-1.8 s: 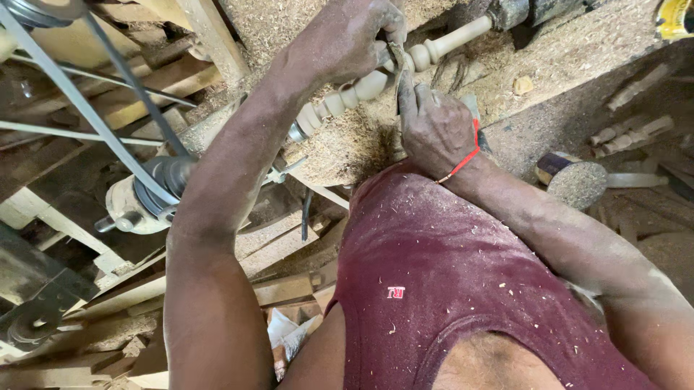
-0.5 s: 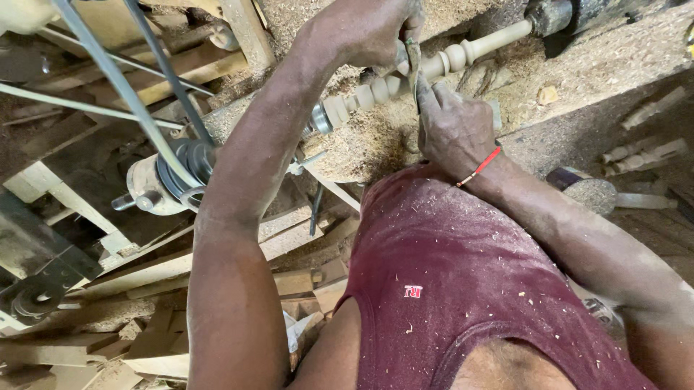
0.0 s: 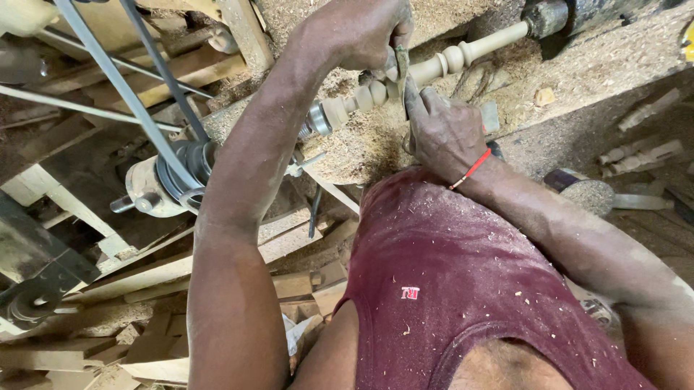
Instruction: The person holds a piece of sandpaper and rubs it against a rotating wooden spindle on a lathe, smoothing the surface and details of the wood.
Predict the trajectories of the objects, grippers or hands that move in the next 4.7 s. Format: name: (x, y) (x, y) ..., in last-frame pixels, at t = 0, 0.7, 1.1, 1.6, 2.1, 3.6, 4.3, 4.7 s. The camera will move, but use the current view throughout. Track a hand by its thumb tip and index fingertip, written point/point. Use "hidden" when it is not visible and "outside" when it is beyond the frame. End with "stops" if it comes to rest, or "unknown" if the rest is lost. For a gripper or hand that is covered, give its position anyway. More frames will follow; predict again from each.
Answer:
folded piece of sandpaper: (402, 68) (420, 62) (428, 60) (431, 62) (429, 62) (402, 68) (390, 76) (396, 69)
left hand: (384, 71)/(390, 49) (400, 53)/(407, 47) (417, 54)/(420, 48) (421, 49)/(423, 48) (421, 54)/(420, 51) (377, 62)/(389, 52) (369, 71)/(378, 56) (371, 67)/(387, 46)
right hand: (417, 123)/(406, 75) (433, 107)/(427, 63) (439, 106)/(436, 62) (440, 108)/(439, 62) (441, 105)/(438, 62) (416, 115)/(407, 80) (408, 122)/(398, 79) (413, 119)/(402, 79)

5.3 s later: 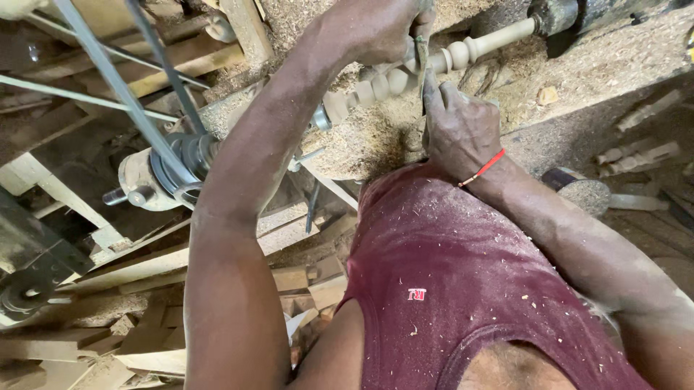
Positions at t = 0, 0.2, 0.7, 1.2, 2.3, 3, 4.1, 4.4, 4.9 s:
folded piece of sandpaper: (422, 61) (417, 65) (406, 72) (422, 61) (412, 65) (413, 61) (421, 57) (413, 60) (412, 62)
left hand: (406, 51)/(411, 43) (402, 57)/(408, 47) (376, 65)/(394, 52) (395, 51)/(408, 50) (393, 74)/(405, 46) (398, 65)/(417, 37) (401, 59)/(413, 39) (396, 65)/(409, 48) (395, 66)/(417, 42)
right hand: (436, 109)/(430, 65) (434, 113)/(425, 69) (424, 122)/(414, 76) (437, 115)/(430, 68) (403, 95)/(415, 84) (402, 99)/(418, 78) (409, 87)/(421, 76) (404, 92)/(414, 79) (402, 96)/(412, 78)

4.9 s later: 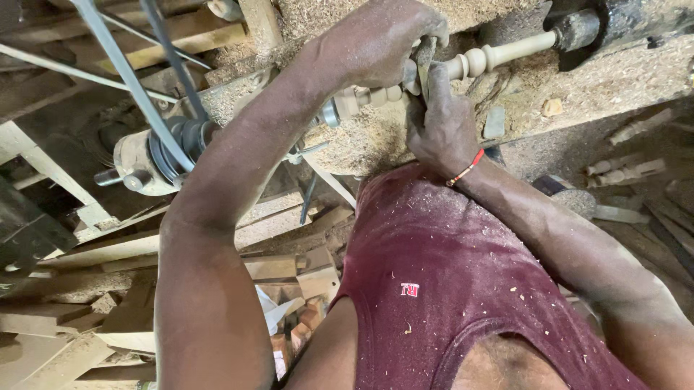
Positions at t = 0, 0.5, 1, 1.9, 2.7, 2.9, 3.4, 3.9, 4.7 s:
folded piece of sandpaper: (425, 65) (445, 55) (427, 63) (430, 61) (425, 63) (427, 61) (438, 59) (448, 52) (448, 74)
left hand: (407, 67)/(431, 45) (427, 70)/(440, 23) (410, 64)/(430, 45) (418, 66)/(431, 41) (411, 67)/(428, 49) (418, 62)/(431, 47) (426, 67)/(435, 36) (435, 57)/(440, 38) (427, 64)/(444, 55)
right hand: (412, 98)/(424, 80) (430, 88)/(440, 80) (418, 89)/(429, 75) (419, 84)/(433, 80) (410, 88)/(425, 75) (413, 85)/(428, 79) (423, 83)/(434, 73) (435, 71)/(445, 70) (461, 91)/(460, 59)

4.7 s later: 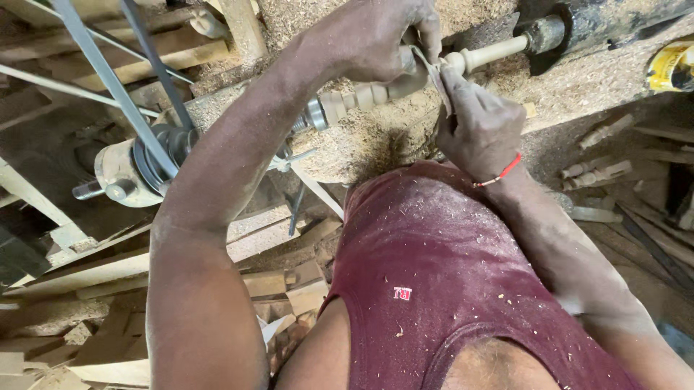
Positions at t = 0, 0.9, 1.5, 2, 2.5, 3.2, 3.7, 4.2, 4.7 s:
folded piece of sandpaper: (434, 76) (421, 74) (432, 76) (431, 77) (424, 76) (399, 77) (393, 83) (420, 68) (421, 67)
left hand: (413, 66)/(429, 58) (407, 56)/(425, 60) (421, 50)/(440, 54) (420, 52)/(440, 55) (411, 59)/(426, 61) (384, 89)/(390, 70) (373, 73)/(380, 65) (393, 61)/(413, 24) (399, 63)/(414, 38)
right hand: (446, 93)/(445, 62) (438, 103)/(435, 60) (447, 101)/(449, 57) (442, 102)/(447, 56) (437, 100)/(438, 63) (418, 116)/(412, 75) (413, 118)/(405, 80) (407, 91)/(416, 79) (404, 85)/(416, 73)

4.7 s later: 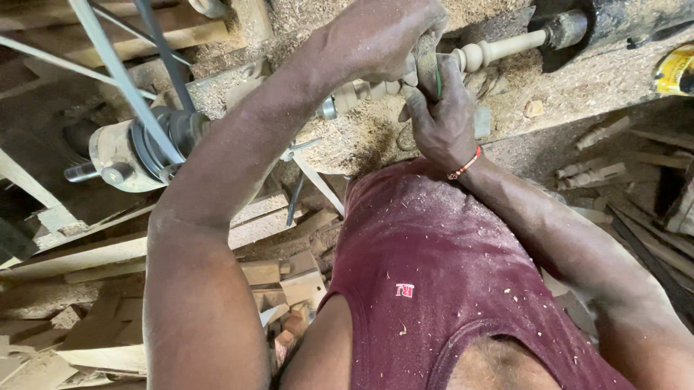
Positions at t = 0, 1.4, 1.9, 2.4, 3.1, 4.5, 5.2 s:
folded piece of sandpaper: (427, 65) (423, 64) (400, 71) (399, 70) (390, 71) (388, 52) (380, 52)
left hand: (405, 60)/(420, 36) (400, 46)/(403, 47) (386, 61)/(388, 55) (379, 62)/(385, 51) (383, 66)/(388, 47) (365, 71)/(376, 35) (367, 71)/(376, 30)
right hand: (410, 83)/(422, 71) (421, 89)/(427, 92) (400, 105)/(400, 76) (404, 103)/(400, 68) (412, 110)/(398, 61) (378, 80)/(385, 71) (361, 74)/(379, 71)

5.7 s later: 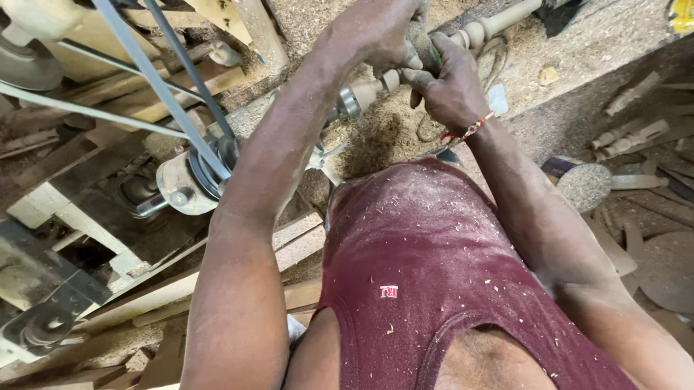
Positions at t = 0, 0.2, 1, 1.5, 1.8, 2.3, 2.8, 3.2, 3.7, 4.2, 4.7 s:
folded piece of sandpaper: (424, 49) (418, 49) (423, 46) (417, 46) (421, 45) (423, 42) (423, 41) (413, 44) (422, 42) (432, 33) (406, 62)
left hand: (410, 67)/(415, 22) (401, 67)/(410, 35) (408, 60)/(413, 28) (410, 66)/(418, 37) (411, 63)/(419, 29) (417, 62)/(414, 29) (410, 58)/(408, 30) (409, 62)/(411, 30) (417, 63)/(414, 23) (412, 44)/(415, 33) (397, 66)/(398, 48)
right hand: (410, 72)/(418, 66) (408, 75)/(418, 70) (415, 66)/(418, 70) (410, 66)/(416, 67) (414, 67)/(419, 68) (411, 64)/(408, 67) (413, 64)/(414, 67) (406, 64)/(417, 66) (409, 66)/(407, 67) (426, 54)/(426, 62) (414, 80)/(412, 63)

